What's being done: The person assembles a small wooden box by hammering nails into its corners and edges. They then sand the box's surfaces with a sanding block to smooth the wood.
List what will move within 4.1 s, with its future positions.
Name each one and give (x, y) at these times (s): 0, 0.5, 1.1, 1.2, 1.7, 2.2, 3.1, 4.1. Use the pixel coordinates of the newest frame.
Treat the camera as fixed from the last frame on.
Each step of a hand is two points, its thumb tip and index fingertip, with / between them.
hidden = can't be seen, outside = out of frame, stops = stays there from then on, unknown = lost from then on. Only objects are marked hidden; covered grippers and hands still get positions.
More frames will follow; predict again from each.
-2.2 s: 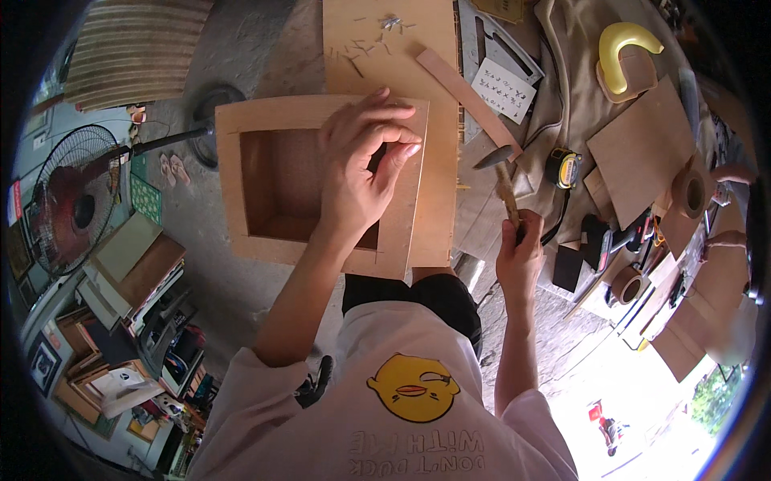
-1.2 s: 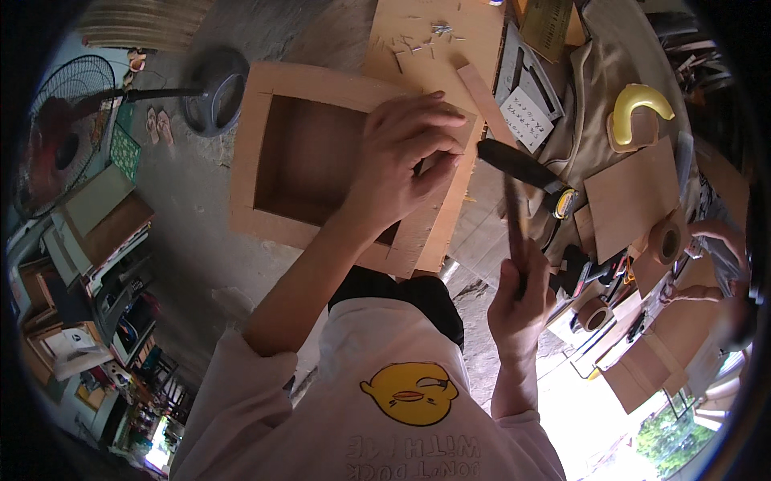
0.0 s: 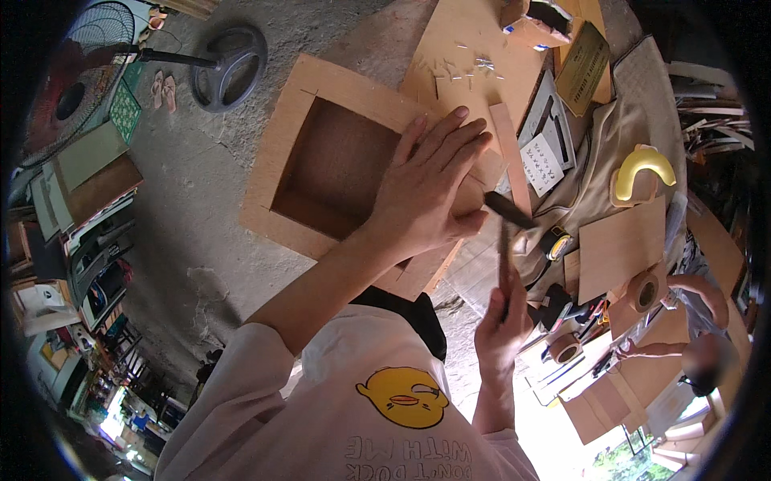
small wooden box: (365, 174) (366, 172) (368, 169) (367, 168) (368, 159) (368, 159) (384, 171) (402, 178)
hammer with wooden handle: (506, 247) (532, 303) (504, 258) (492, 257) hidden hidden (501, 214) (475, 242)
small nail: hidden hidden hidden hidden hidden hidden (468, 236) (469, 172)
left hand: (484, 212)/(487, 140) (480, 212)/(488, 139) (484, 217)/(486, 148) (485, 211)/(487, 146) (477, 223)/(484, 172) (471, 214)/(487, 177) (464, 235)/(471, 225) (458, 172)/(466, 168)
right hand: (504, 297)/(510, 291) (512, 305)/(526, 289) (492, 280)/(506, 272) (487, 277)/(500, 270) (514, 128)/(515, 118) (480, 58)/(473, 46) (468, 238)/(495, 225) (472, 263)/(489, 253)

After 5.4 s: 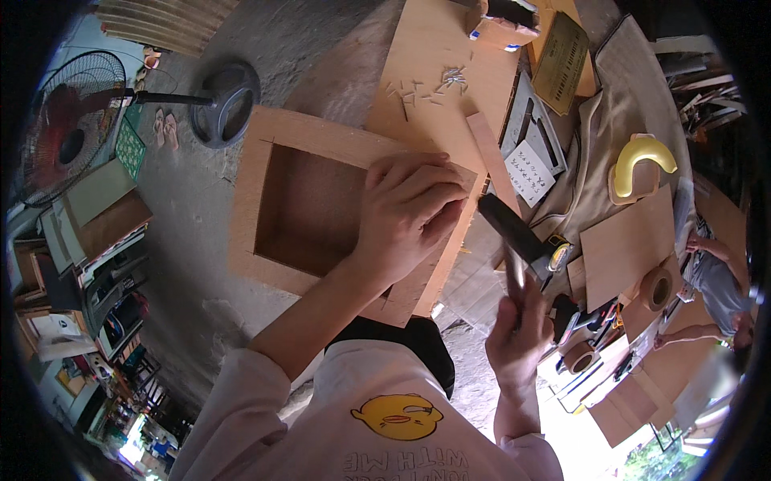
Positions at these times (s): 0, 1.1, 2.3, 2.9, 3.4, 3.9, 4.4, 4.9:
small wooden box: (346, 213) hidden (348, 217) (340, 219) (406, 266) stops
bunch of small nails: (437, 85) (437, 85) (437, 85) (437, 85) (437, 85) (437, 85) (426, 97) (430, 101)
right hand: (505, 296)/(519, 272) (510, 298)/(521, 283) (503, 282)/(521, 270) (389, 284)/(436, 244) (447, 323)/(479, 295) (477, 100)/(482, 65) (448, 122)/(449, 95) (437, 120)/(438, 107)

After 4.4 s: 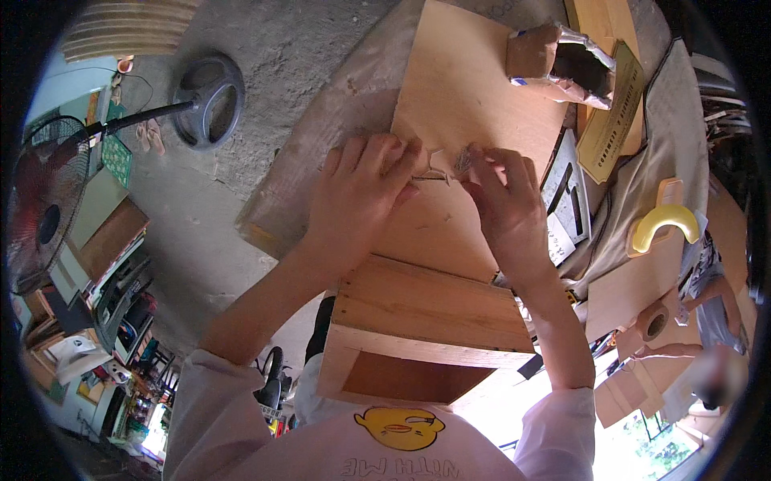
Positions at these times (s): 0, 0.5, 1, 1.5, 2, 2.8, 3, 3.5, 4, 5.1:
bunch of small nails: (446, 166) (451, 170) (587, 57) hidden hidden hidden hidden hidden hidden hidden
few leftover small nails: hidden hidden (458, 164) (458, 164) (458, 164) (459, 181) (455, 184) (465, 184) (605, 96) hidden
left hand: (416, 197)/(419, 144) (422, 180)/(435, 160) (555, 60)/(579, 38) (408, 188)/(426, 142) (437, 205)/(434, 111) (426, 173)/(440, 160) (422, 174)/(433, 165) (404, 175)/(420, 161) (420, 168)/(427, 161) (397, 163)/(412, 146)
right hand: (470, 187)/(473, 155) (457, 187)/(459, 170) (598, 79)/(598, 65) (516, 176)/(519, 133) (496, 213)/(507, 176) (470, 189)/(455, 164) (468, 200)/(457, 176) (461, 201)/(458, 183) (567, 111)/(571, 95) (553, 133)/(561, 125)

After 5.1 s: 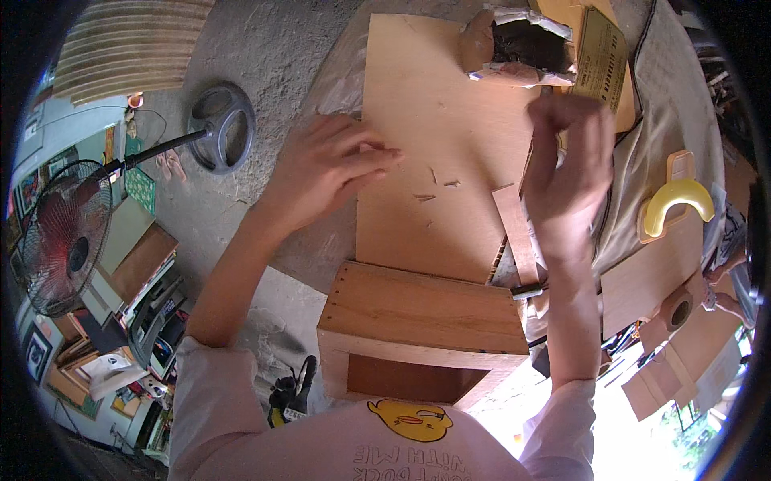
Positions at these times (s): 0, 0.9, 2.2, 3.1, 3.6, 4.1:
left hand: (375, 175)/(387, 157) (535, 61)/(531, 44) (349, 189)/(351, 178) (391, 32)/(399, 11) (412, 32)/(414, 18) (473, 12)/(463, 0)
right hand: (521, 123)/(525, 113) (480, 178)/(478, 164) (459, 190)/(448, 170) (458, 200)/(446, 182) (433, 219)/(427, 196) (536, 106)/(540, 96)

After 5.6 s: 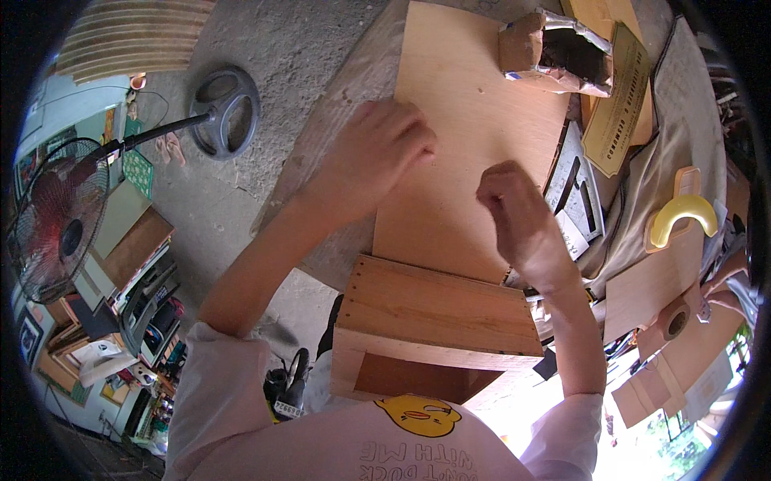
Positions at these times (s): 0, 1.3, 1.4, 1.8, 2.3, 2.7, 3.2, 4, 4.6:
small wooden box: (434, 334) (434, 334) (434, 334) (434, 334) (434, 334) (411, 319) (417, 401) (359, 388) (369, 374)
black sanding block: (547, 364) (547, 364) (547, 364) (547, 364) (547, 364) (544, 339) (550, 383) (439, 379) (468, 373)
left hand: (421, 161)/(423, 147) (195, 33)/(172, 34) (211, 48)/(201, 46) (296, 207)/(294, 203) (410, 389)/(402, 359) (429, 381)/(422, 358) (422, 462)/(366, 403) (430, 405)/(370, 358) (435, 379)/(378, 351)
right hand: (485, 203)/(485, 194) (542, 217)/(549, 211) (551, 221)/(557, 218) (600, 309)/(597, 298) (494, 357)/(513, 338) (532, 338)/(551, 339) (542, 374)/(552, 366) (422, 370)/(450, 356) (440, 376)/(454, 336)

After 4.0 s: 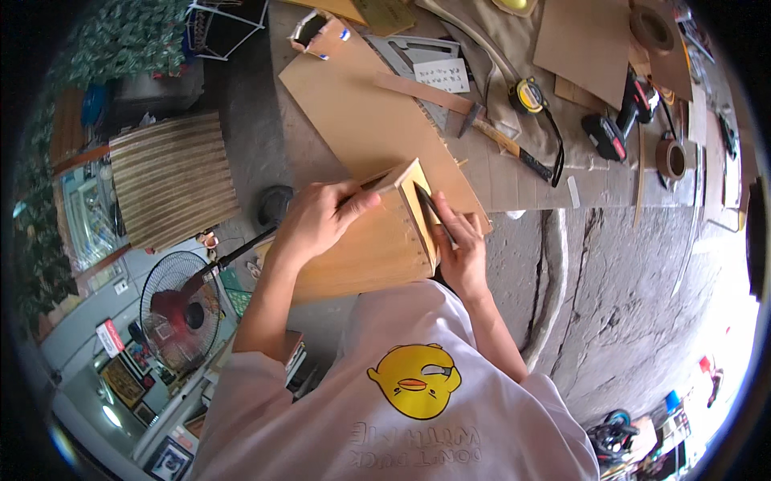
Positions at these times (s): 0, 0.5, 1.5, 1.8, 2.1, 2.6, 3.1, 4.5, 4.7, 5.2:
small wooden box: (359, 238) (356, 222) (363, 218) (363, 217) (365, 216) (369, 229) (357, 177) stops
black sanding block: (434, 213) (425, 178) (406, 168) (418, 158) (417, 160) (482, 151) (500, 201) (389, 176) (357, 259) (365, 216)
left hand: (374, 193)/(349, 207) (363, 174)/(347, 197) (365, 181)/(348, 201) (364, 181)/(348, 201) (364, 180)/(349, 199) (365, 236)/(326, 229) (238, 277)/(284, 198) (266, 207)/(311, 188) stops
right hand: (438, 230)/(441, 198) (419, 202)/(411, 171) (409, 199)/(402, 163) (413, 187)/(405, 155) (417, 187)/(410, 158) (481, 160)/(470, 136) (479, 224)/(499, 172) (408, 230)/(379, 199) (400, 263)/(374, 238) (396, 241)/(365, 213)

